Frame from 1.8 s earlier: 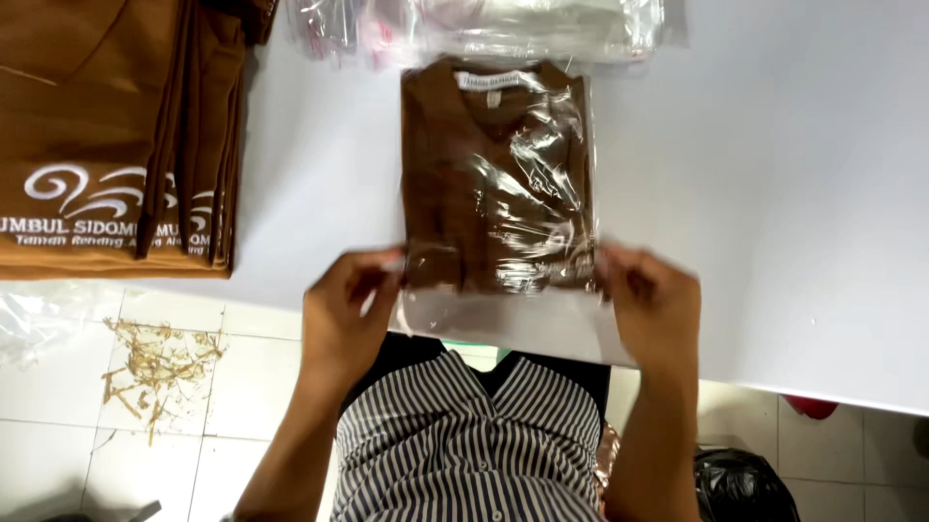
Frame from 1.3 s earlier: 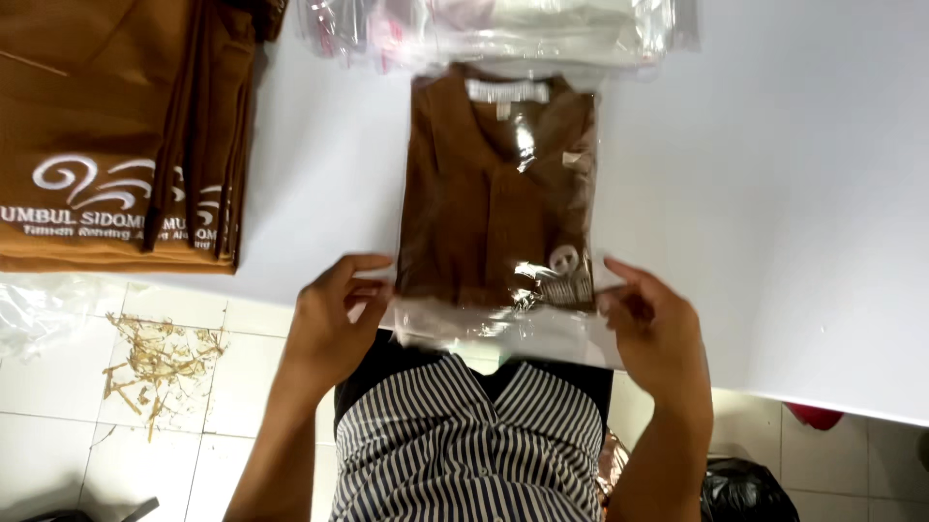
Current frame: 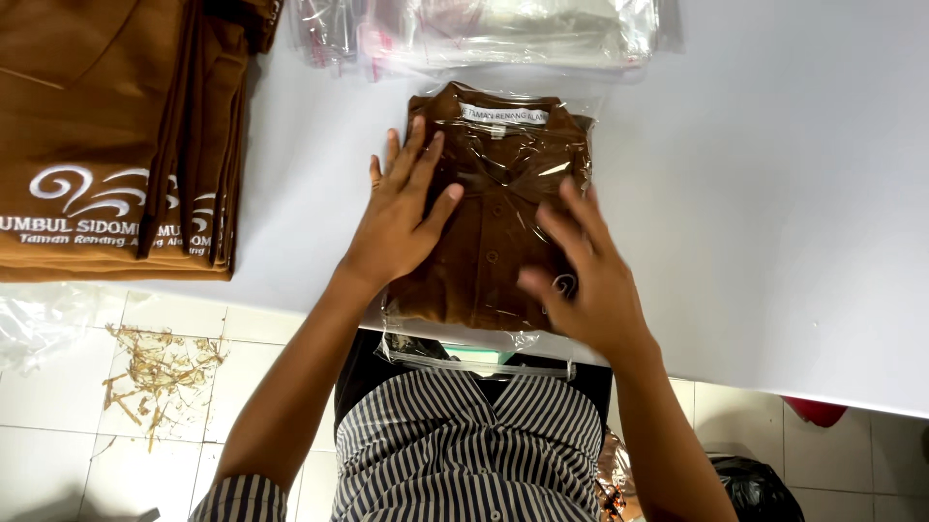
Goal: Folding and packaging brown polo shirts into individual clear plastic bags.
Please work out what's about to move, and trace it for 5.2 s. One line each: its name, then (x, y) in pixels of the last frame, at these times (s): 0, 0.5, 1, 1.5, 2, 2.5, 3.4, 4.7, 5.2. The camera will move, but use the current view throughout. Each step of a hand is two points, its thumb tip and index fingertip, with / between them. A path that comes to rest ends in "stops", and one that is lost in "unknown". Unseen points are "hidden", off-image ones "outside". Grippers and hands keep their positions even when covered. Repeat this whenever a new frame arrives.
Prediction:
brown polo shirt in clear plastic bag: (491, 215) (494, 211) (499, 213) (495, 203) (502, 194) (506, 186) (505, 186) (588, 219) (504, 254)
left hand: (457, 191)/(440, 135) (520, 365)/(533, 354) (542, 294)/(538, 265) (573, 204)/(580, 152) (582, 198)/(584, 148) (577, 198)/(616, 148) (593, 205)/(616, 157) (561, 206)/(535, 142) (443, 230)/(437, 198)
right hand: (519, 277)/(542, 210) (542, 319)/(537, 314) (551, 297)/(537, 293) (548, 298)/(534, 294) (556, 305)/(575, 285) (571, 310)/(571, 291) (613, 121)/(615, 121) (644, 146)/(699, 93) (408, 153)/(430, 100)

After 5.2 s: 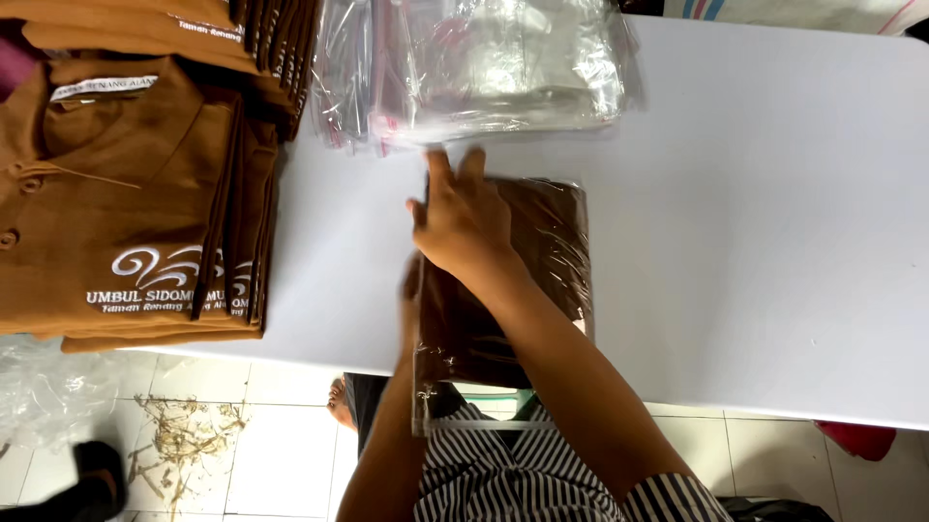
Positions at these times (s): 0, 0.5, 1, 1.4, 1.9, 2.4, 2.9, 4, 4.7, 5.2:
brown polo shirt in clear plastic bag: (505, 287) (489, 305) (497, 300) (497, 301) (512, 322) (503, 260) (534, 294) (507, 301) stops
left hand: (448, 270)/(441, 242) (451, 278)/(431, 227) (396, 327)/(392, 337) (412, 385)/(415, 349) (426, 420)/(422, 387) (405, 349)/(404, 322) (416, 261)/(407, 242) (586, 209)/(563, 180) (589, 159)/(587, 160) (589, 149)/(579, 163)
right hand: (412, 205)/(429, 159) (482, 233)/(458, 191) (610, 284)/(611, 292) (612, 375)/(601, 337) (617, 403)/(607, 368) (603, 349)/(596, 306) (526, 391)/(515, 352) (601, 159)/(593, 161) (597, 165)/(597, 159) (597, 167)/(595, 162)

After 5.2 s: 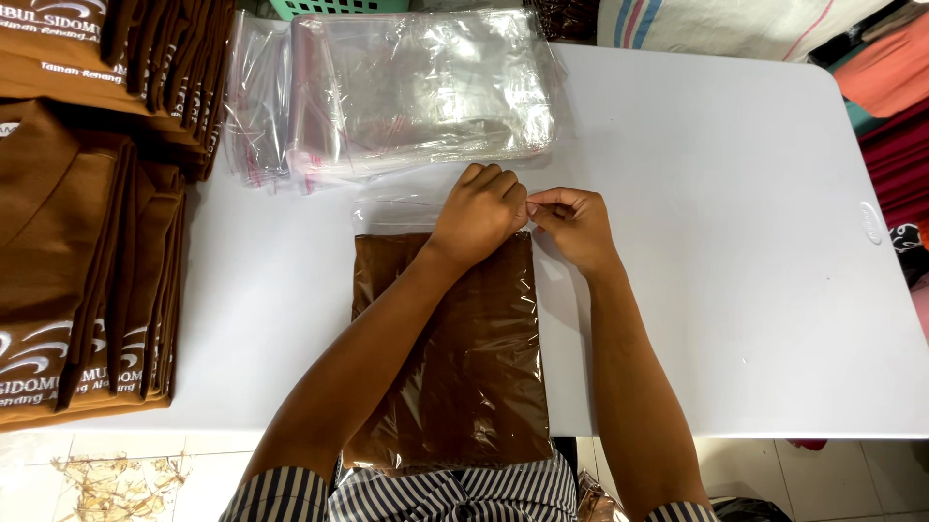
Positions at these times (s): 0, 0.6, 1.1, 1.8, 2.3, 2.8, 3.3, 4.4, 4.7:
thin adhesive backing strip: hidden (512, 207) (507, 194) (475, 195) (422, 200) (345, 182) (259, 182) (240, 219) (240, 219)
left hand: (518, 193)/(509, 207) (494, 181)/(491, 186) (488, 188)/(490, 188) (459, 189)/(460, 189) (407, 193)/(412, 195) (333, 164)/(331, 166) (201, 142)/(207, 139) (358, 195)/(353, 186) (354, 200)/(348, 192)
right hand: (529, 208)/(528, 203) (527, 204)/(527, 200) (528, 202)/(529, 197) (528, 201)/(529, 196) (531, 201)/(532, 196) (532, 201)/(534, 195) (532, 200)/(531, 197) (537, 196)/(533, 193) (540, 192)/(536, 192)

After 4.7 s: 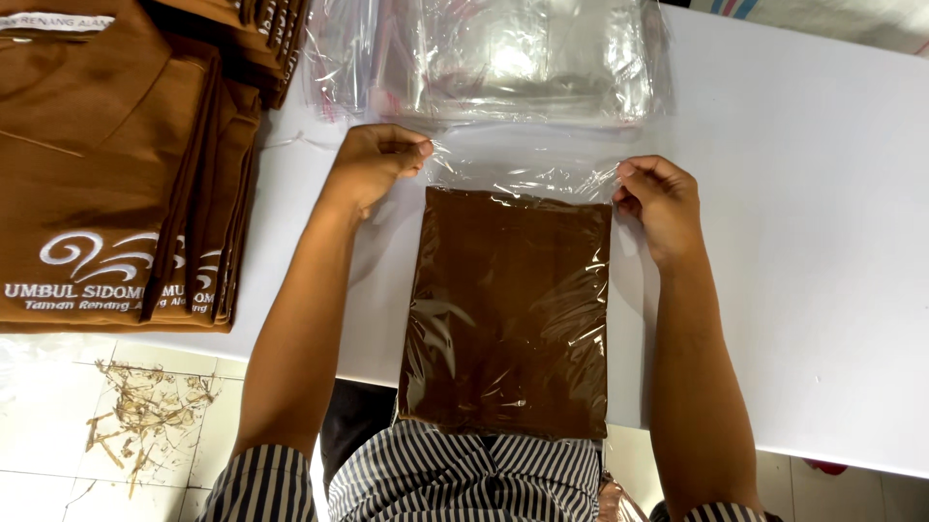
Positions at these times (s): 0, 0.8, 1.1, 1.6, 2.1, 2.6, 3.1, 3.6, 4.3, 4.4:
brown polo shirt in clear plastic bag: (508, 310) (508, 311) (507, 310) (507, 310) (503, 298) (511, 292) (573, 242) (515, 283) (708, 297) (757, 313)
left hand: (429, 148)/(423, 140) (410, 220)/(417, 211) (431, 206)/(411, 211) (526, 250)/(521, 195) (508, 215)/(500, 153) (450, 243)/(440, 225) (459, 228)/(449, 221) (433, 295)/(439, 251) (671, 361)/(666, 280) (711, 385)/(716, 308)
right hand: (625, 167)/(620, 166) (617, 233)/(612, 232) (624, 254)/(613, 235) (529, 235)/(516, 183) (539, 212)/(539, 164) (588, 264)/(601, 246) (672, 234)/(726, 246) (633, 327)/(606, 298) (685, 365)/(696, 309) (743, 371)/(754, 317)

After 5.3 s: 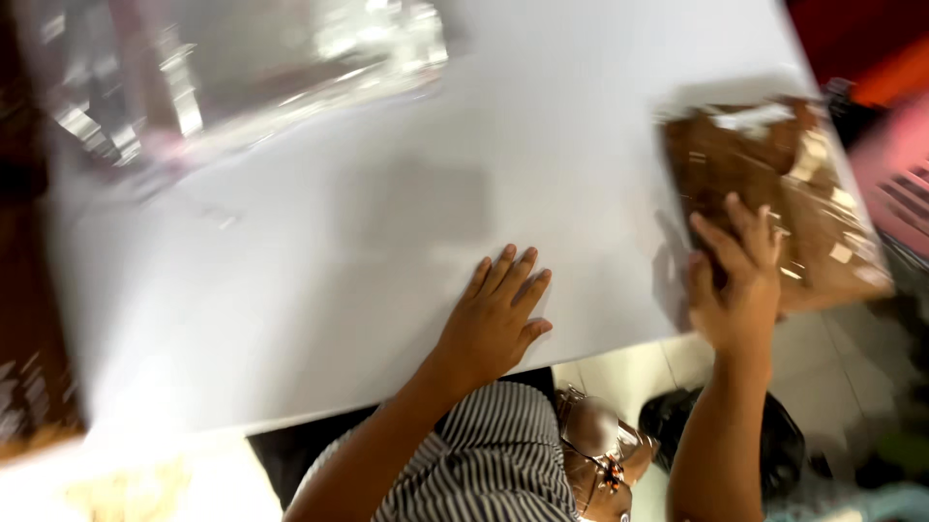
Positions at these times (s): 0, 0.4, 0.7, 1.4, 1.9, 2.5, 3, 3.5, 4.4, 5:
brown polo shirt in clear plastic bag: (772, 203) hidden hidden hidden hidden hidden (710, 198) stops
folded brown polo shirt: outside outside outside outside outside (199, 351) (390, 287) (453, 273) (405, 270) (408, 274)
left hand: (549, 325)/(547, 275) (377, 369)/(349, 320) (46, 509)/(41, 493) outside outside outside (233, 354)/(258, 317) (310, 260)/(298, 219) (379, 259)/(351, 204) (252, 150)/(255, 89)
right hand: (704, 258)/(699, 218) (397, 360)/(381, 304) (160, 436)/(101, 372) outside outside (297, 225)/(264, 235) (539, 219)/(508, 217) (572, 222)/(545, 221) (419, 264)/(409, 206) (420, 263)/(409, 208)

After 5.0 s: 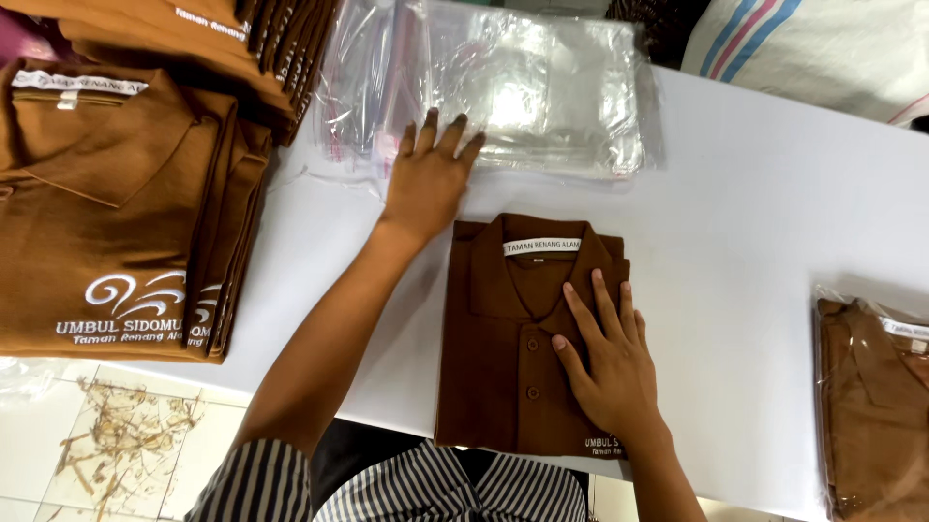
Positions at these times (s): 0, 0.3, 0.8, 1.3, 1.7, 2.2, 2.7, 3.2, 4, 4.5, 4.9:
clear plastic bag: (515, 91) (519, 85) (519, 117) (479, 78) (413, 47) (516, 240) (606, 232) (589, 216) (563, 201) (555, 206) (555, 205)
left hand: (449, 177)/(479, 133) (445, 171)/(471, 158) (507, 185)/(498, 176) (406, 120)/(413, 109) (333, 97)/(335, 89) (585, 323)/(579, 326) (587, 405)/(624, 315) (555, 249)/(555, 242) (515, 197)/(520, 185) (535, 225)/(523, 190) (530, 216)/(509, 199)
right hand: (560, 340)/(568, 286) (560, 337)/(567, 283) (526, 244)/(538, 199) (438, 197)/(438, 154) (453, 182)/(444, 152) (556, 157)/(532, 141) (704, 200)/(590, 180) (693, 261)/(612, 187) (577, 228)/(568, 224) (618, 247)/(584, 196) (546, 257)/(557, 213)

